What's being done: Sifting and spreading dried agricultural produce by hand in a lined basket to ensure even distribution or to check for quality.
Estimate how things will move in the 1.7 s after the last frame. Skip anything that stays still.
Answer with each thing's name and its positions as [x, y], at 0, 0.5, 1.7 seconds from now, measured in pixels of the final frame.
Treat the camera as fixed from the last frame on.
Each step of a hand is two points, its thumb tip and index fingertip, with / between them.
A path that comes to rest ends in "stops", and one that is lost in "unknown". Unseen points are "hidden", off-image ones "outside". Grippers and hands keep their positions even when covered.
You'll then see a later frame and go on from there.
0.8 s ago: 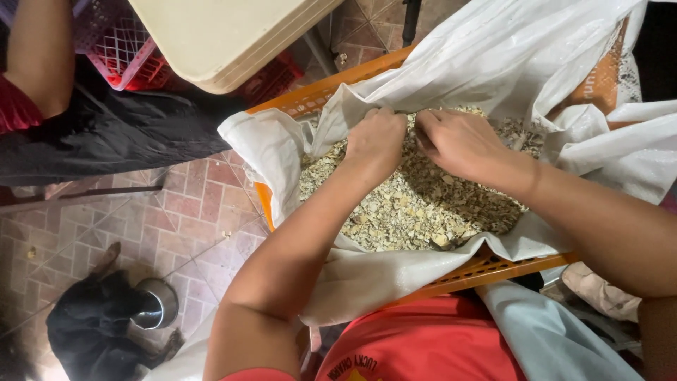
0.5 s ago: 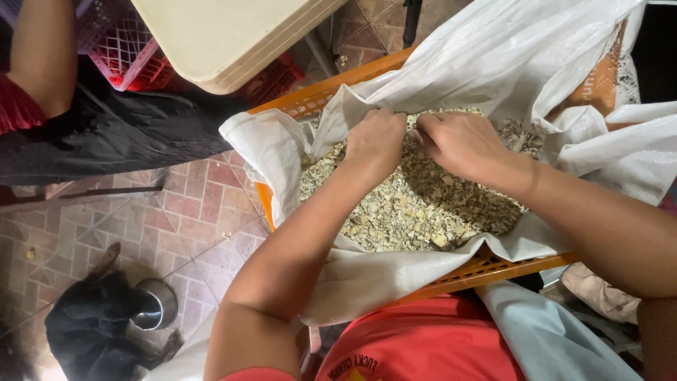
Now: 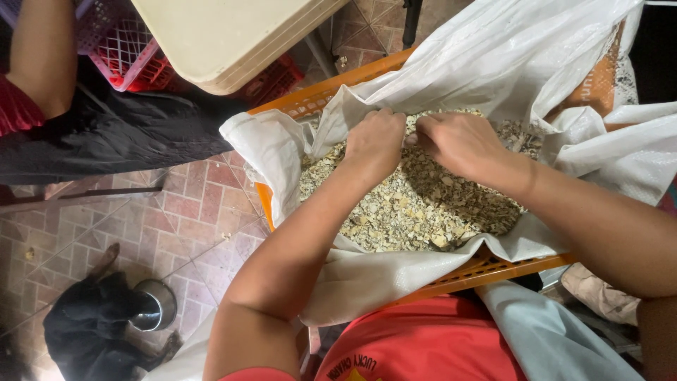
left hand: [394, 144]/[395, 136] [392, 154]/[393, 147] [392, 154]/[393, 150]

